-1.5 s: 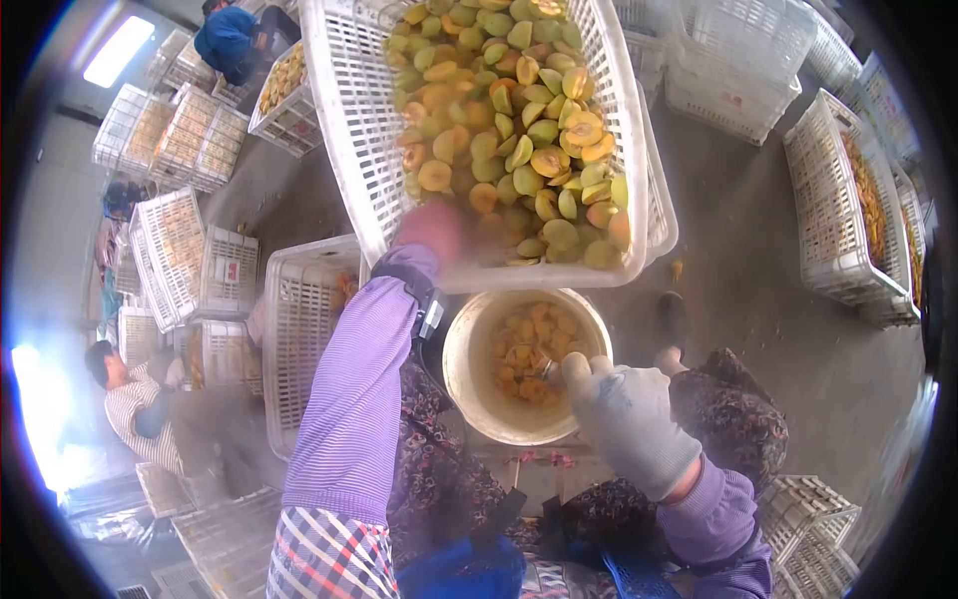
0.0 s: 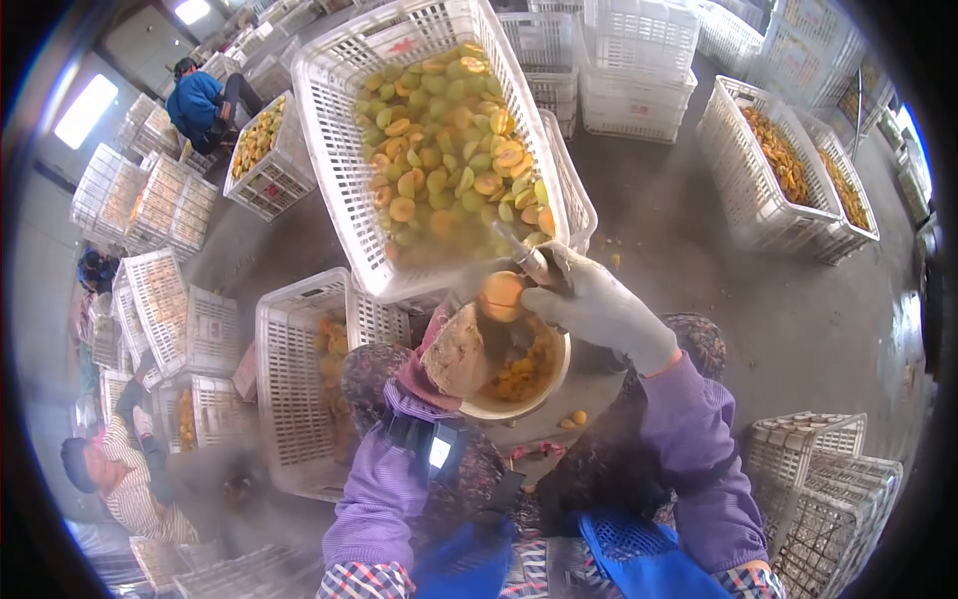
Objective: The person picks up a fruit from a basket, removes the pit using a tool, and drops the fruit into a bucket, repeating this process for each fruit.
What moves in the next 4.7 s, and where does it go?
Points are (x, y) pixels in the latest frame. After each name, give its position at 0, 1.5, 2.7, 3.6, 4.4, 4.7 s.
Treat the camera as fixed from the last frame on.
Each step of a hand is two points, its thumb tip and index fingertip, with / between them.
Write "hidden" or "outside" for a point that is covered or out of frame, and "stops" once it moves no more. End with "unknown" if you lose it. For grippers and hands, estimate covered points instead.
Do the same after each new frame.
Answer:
metal pitting tool: (524, 256) (473, 212) (503, 193) (451, 266) (442, 295) (440, 294)
peach half: hidden hidden (432, 260) (424, 275) (418, 281) (404, 271)
left hand: (523, 327)/(524, 286) (422, 256)/(446, 226) (411, 261)/(427, 242) (425, 301)/(418, 282) (397, 258)/(413, 269) (381, 255)/(397, 262)
right hand: (529, 293)/(536, 265) (474, 244)/(473, 223) (496, 216)/(511, 222) (473, 301)/(462, 272) (452, 322)/(451, 301) (454, 326)/(456, 322)

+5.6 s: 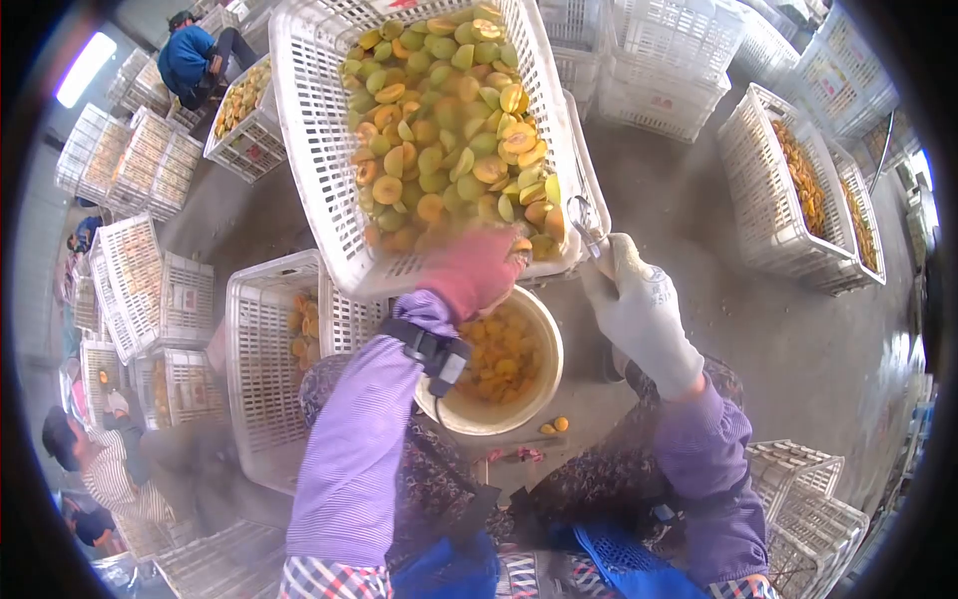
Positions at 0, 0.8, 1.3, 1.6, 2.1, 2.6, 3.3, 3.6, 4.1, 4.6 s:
metal pitting tool: (590, 232) (474, 279) (464, 306) (455, 297) (452, 293) (463, 291) (460, 303) (454, 324) (454, 353) (495, 332)
peach half: (519, 249) (447, 284) (442, 291) (436, 285) (427, 276) (441, 288) (437, 284) (434, 296) (388, 293) hidden
left hand: (521, 253)/(513, 224) (441, 317)/(441, 283) (434, 279)/(445, 253) (395, 269)/(429, 270) (404, 256)/(424, 245) (448, 300)/(444, 278) (401, 246)/(436, 259) (402, 265)/(437, 287) (349, 253)/(385, 262) (366, 276)/(356, 255)
right hand: (590, 270)/(602, 260) (494, 321)/(489, 286) (480, 339)/(475, 303) (461, 344)/(459, 299) (460, 335)/(451, 301) (481, 349)/(466, 310) (476, 341)/(474, 329) (457, 359)/(467, 352) (472, 382)/(477, 372) (508, 355)/(514, 334)

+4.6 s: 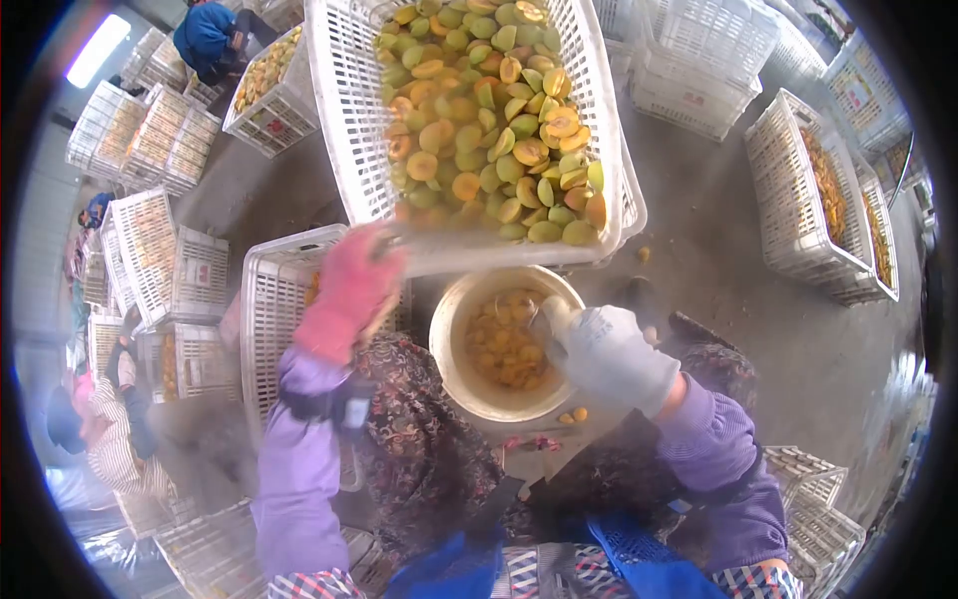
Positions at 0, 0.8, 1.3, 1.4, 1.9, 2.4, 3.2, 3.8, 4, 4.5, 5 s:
metal pitting tool: (539, 316) (533, 264) (508, 266) (506, 275) (485, 302) (528, 350) (550, 307) (558, 304) (561, 298) (500, 274) (490, 278)
peach half: hidden (501, 242) (479, 256) (476, 265) (473, 279) hidden hidden hidden hidden hidden hidden
left hand: (404, 251)/(392, 230) (492, 276)/(496, 239) (470, 264)/(473, 237) (465, 269)/(466, 248) (442, 220)/(478, 225) (382, 229)/(370, 211) (338, 253)/(339, 243) (425, 166)/(409, 149) (434, 175)/(425, 165) (470, 278)/(467, 241) (439, 277)/(458, 259)
right hand: (551, 340)/(558, 319) (533, 295)/(545, 270) (520, 313)/(523, 280) (519, 319)/(517, 287) (487, 345)/(493, 349) (554, 373)/(557, 351) (569, 332)/(572, 316) (594, 325)/(597, 311) (585, 319)/(587, 298) (514, 316)/(517, 274) (513, 322)/(506, 279)

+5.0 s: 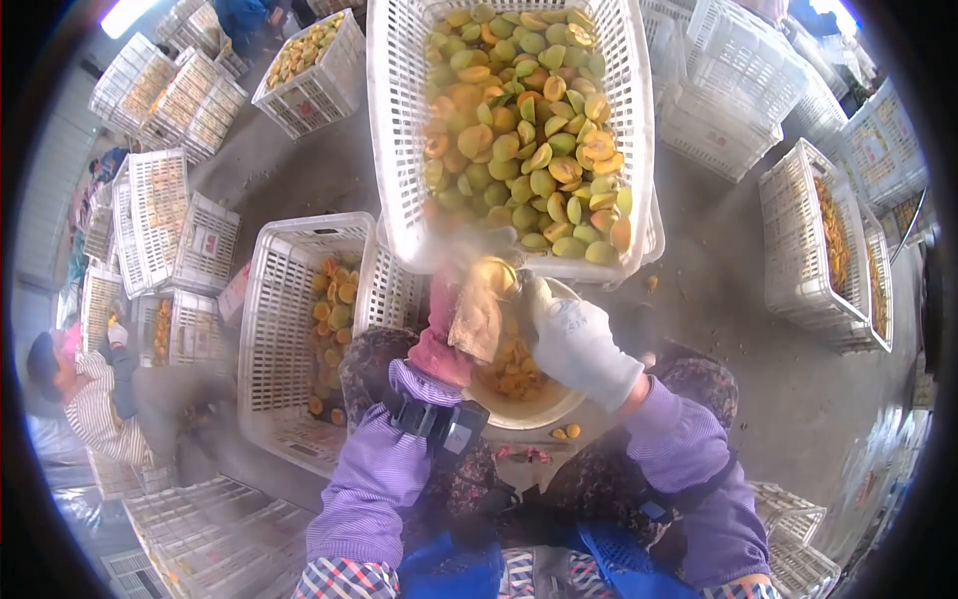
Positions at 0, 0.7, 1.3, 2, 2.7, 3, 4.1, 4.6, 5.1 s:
metal pitting tool: (519, 283) (516, 312) (530, 333) (553, 343) (575, 263) (555, 267) (542, 308) (547, 351) (555, 329)
peach half: (495, 277) (501, 294) (524, 305) hidden hidden hidden hidden hidden hidden
peach half: hidden hidden hidden hidden (511, 215) (537, 252) (544, 273) hidden hidden
peach pit with yellow flesh: hidden hidden hidden hidden hidden hidden hidden (527, 345) (538, 318)
left hand: (472, 275)/(491, 260) (491, 263)/(505, 251) (536, 292)/(538, 248) (479, 166)/(467, 147) (494, 215)/(511, 195) (535, 278)/(530, 239) (539, 242)/(556, 248) (392, 228)/(372, 200) (539, 182)/(529, 164)
right hand: (537, 328)/(535, 286) (521, 356)/(519, 346) (528, 377)/(532, 385) (569, 359)/(581, 348) (574, 287)/(589, 269) (568, 308)/(574, 282) (537, 351)/(537, 363) (567, 366)/(571, 355) (575, 346)/(580, 335)

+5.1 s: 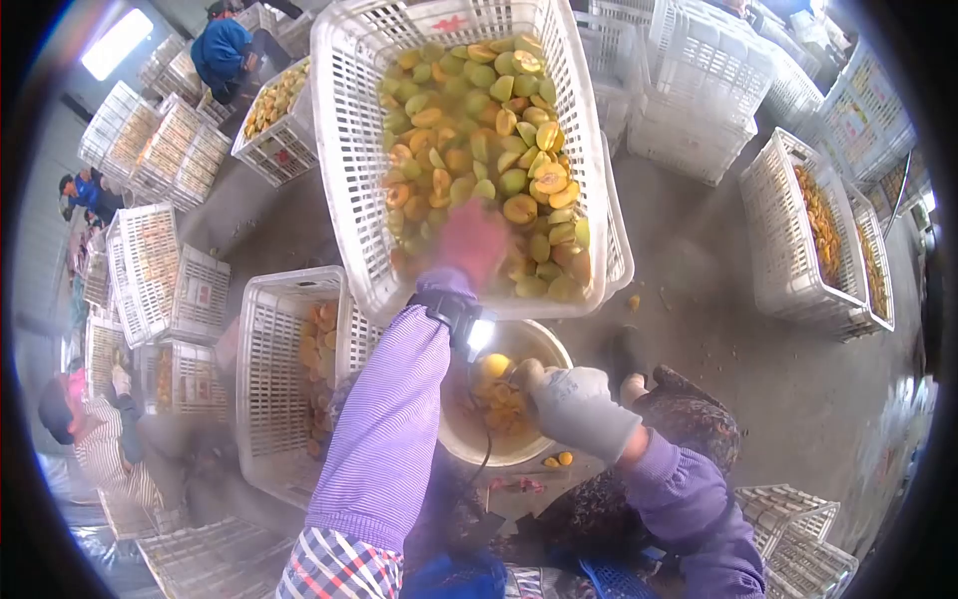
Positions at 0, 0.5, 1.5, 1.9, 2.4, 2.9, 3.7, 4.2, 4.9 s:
metal pitting tool: (513, 374) (538, 351) (501, 341) (473, 342) (451, 319) (440, 333) (441, 345) (452, 355) (467, 366)
peach half: hidden hidden (443, 331) (436, 324) (425, 321) (416, 329) (405, 333) (426, 339) (445, 347)
peach pit with yellow flesh: (495, 365) (515, 340) hidden hidden hidden hidden hidden hidden hidden
left hand: (496, 222)/(486, 205) (490, 261)/(483, 250) (465, 342)/(472, 316) (391, 340)/(414, 326) (418, 355)/(414, 326) (410, 348)/(414, 324) (424, 351)/(412, 315) (386, 303)/(423, 315) (409, 302)/(439, 325)
right hand: (534, 390)/(540, 379) (545, 373)/(556, 358) (513, 375)/(517, 343) (484, 371)/(484, 337) (460, 371)/(465, 338) (465, 375)/(456, 335) (455, 386)/(452, 340) (466, 404)/(462, 376) (477, 409)/(477, 395)

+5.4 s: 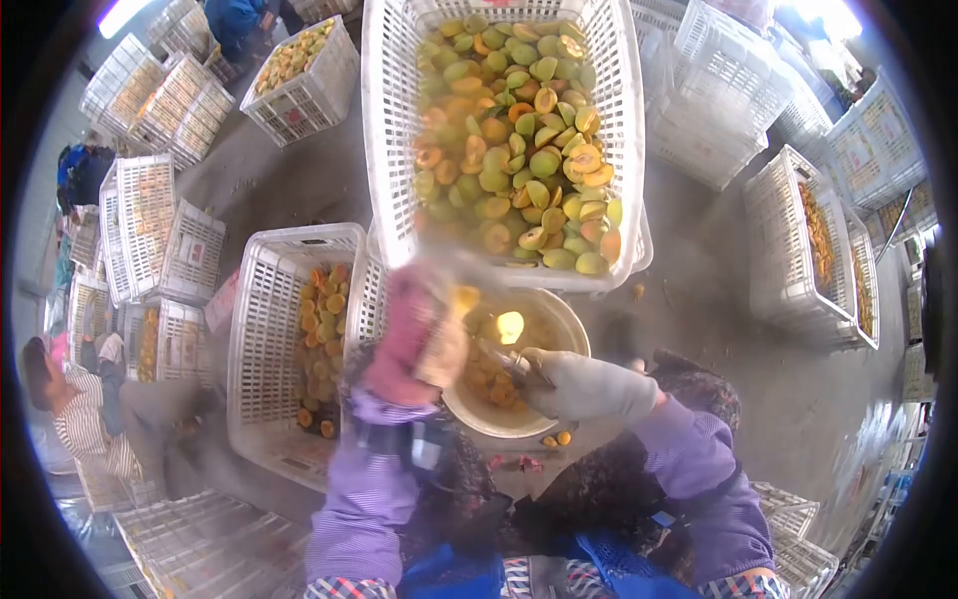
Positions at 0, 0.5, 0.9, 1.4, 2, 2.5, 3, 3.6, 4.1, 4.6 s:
metal pitting tool: (509, 359) (548, 357) (577, 306) (542, 271) (516, 303) (517, 327) (555, 338) (581, 273) (521, 284) (513, 284)
peach half: hidden hidden hidden (511, 265) (498, 281) (510, 293) hidden hidden hidden hidden
peach half: hidden hidden hidden hidden hidden hidden hidden (506, 207) (497, 276) (492, 276)
left hand: (430, 274)/(454, 288) (499, 237)/(508, 216) (496, 229)/(486, 219) (489, 326)/(483, 275) (492, 276)/(503, 265) (499, 255)/(522, 268) (424, 250)/(416, 230) (511, 195)/(517, 199) (487, 283)/(497, 266) (486, 275)/(490, 263)
right hand: (529, 400)/(517, 379) (567, 376)/(574, 361) (584, 342)/(590, 320) (554, 314)/(557, 280) (523, 341)/(518, 310) (521, 369)/(524, 369) (572, 371)/(572, 354) (587, 309)/(599, 290) (538, 324)/(541, 291) (534, 333)/(528, 286)

